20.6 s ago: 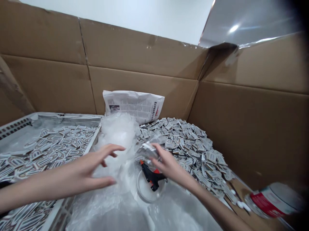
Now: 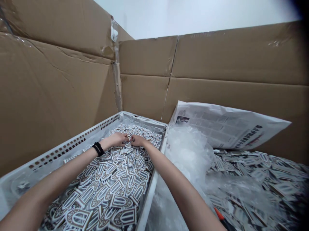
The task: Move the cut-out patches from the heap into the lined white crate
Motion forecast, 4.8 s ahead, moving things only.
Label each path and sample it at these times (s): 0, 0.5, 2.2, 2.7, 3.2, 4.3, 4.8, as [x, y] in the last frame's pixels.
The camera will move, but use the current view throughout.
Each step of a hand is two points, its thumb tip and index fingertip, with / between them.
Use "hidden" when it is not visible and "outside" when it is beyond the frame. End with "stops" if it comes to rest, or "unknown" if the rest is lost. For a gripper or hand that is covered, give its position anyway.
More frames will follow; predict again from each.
bunch of cut-out patches: hidden hidden hidden hidden hidden [255, 154] [283, 162]
left hand: [124, 145]/[129, 142] [118, 130]/[119, 127] unknown
right hand: [129, 141]/[131, 138] [127, 146]/[126, 144] [245, 179]/[246, 159] [251, 168]/[242, 155] [252, 166]/[243, 156] [258, 162]/[250, 153] [283, 163]/[283, 159]

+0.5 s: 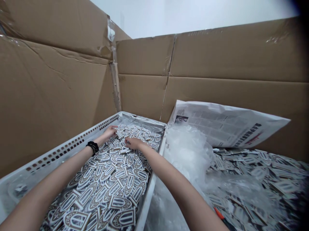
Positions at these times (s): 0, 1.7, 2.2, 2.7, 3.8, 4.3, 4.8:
bunch of cut-out patches: hidden hidden hidden hidden [255, 153] [283, 160] [290, 168]
bunch of cut-out patches: hidden hidden hidden hidden [221, 148] [225, 147] [234, 152]
right hand: [126, 147]/[125, 145] [245, 178]/[246, 158] [251, 167]/[242, 154] [252, 164]/[243, 155] [258, 161]/[250, 152] [284, 161]/[283, 157] [288, 162]/[289, 158]

